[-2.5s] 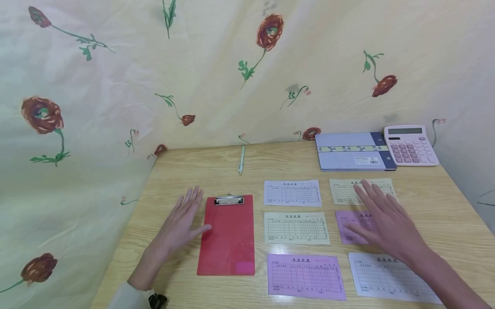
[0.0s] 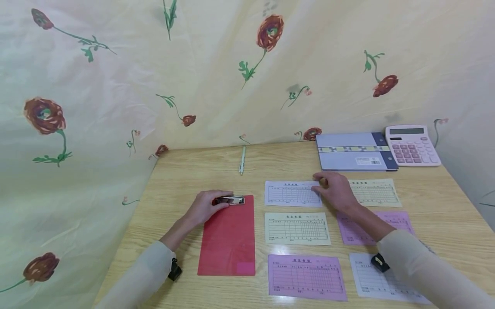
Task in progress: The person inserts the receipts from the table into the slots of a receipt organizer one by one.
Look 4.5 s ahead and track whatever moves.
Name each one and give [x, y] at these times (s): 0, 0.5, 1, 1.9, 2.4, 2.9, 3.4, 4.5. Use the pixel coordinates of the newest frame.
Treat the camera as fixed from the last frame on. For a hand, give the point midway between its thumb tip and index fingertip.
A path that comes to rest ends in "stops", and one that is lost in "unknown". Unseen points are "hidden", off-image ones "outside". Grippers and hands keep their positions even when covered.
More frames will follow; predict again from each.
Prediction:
pale lavender-white receipt: [293, 194] [293, 191] [294, 190] [270, 195] [252, 218] [237, 238] [230, 235] [228, 227]
right hand: [321, 182] [321, 183] [320, 176] [299, 177] [280, 195] [263, 214] [254, 215] [252, 208]

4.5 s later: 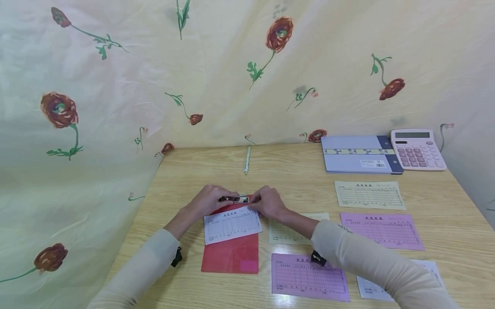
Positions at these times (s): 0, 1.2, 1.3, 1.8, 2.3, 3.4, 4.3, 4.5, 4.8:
pale lavender-white receipt: [233, 226] [232, 219] [232, 219] [232, 217] [231, 215] stops
right hand: [256, 207] [258, 205] [258, 205] [258, 203] [258, 202] [258, 200] [259, 195] stops

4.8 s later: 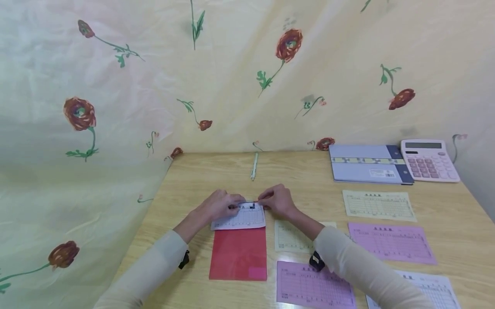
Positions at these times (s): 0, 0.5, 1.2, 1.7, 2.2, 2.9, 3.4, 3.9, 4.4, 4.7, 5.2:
pale yellow receipt: [295, 238] [295, 238] [295, 238] [295, 238] [295, 238] [295, 238] [295, 238] [295, 238] [295, 238] [316, 246] [317, 246]
right hand: [267, 201] [267, 201] [268, 201] [268, 201] [268, 201] [278, 195] [300, 198] [329, 219] [333, 228] stops

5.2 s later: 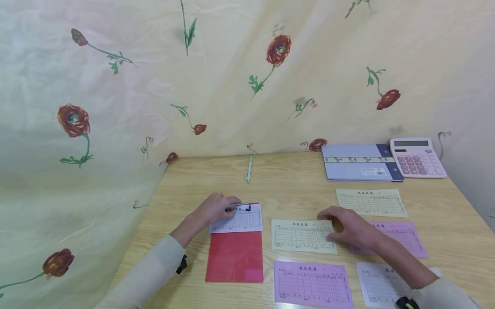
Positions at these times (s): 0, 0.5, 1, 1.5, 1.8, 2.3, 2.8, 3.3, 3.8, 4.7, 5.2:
pale yellow receipt: [304, 236] [301, 232] [304, 238] [302, 235] [296, 230] [279, 223] [258, 223] [244, 234] [239, 235] [236, 230] [234, 228]
red clipboard with metal clip: [236, 243] [235, 243] [235, 243] [235, 243] [235, 243] [235, 243] [235, 246] [234, 259] [235, 259] [235, 251] [235, 248]
right hand: [328, 228] [328, 226] [331, 223] [330, 219] [325, 213] [312, 208] [289, 207] [273, 215] [265, 216] [262, 211] [261, 211]

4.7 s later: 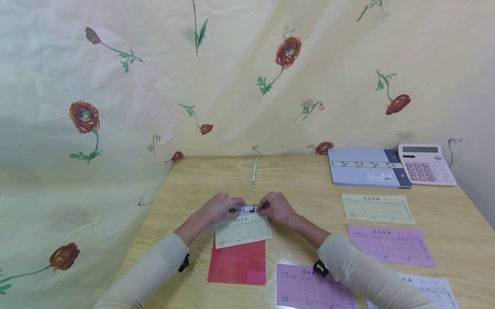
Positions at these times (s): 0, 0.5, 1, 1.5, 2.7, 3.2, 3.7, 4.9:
pale yellow receipt: [243, 231] [242, 230] [241, 227] [240, 226] stops

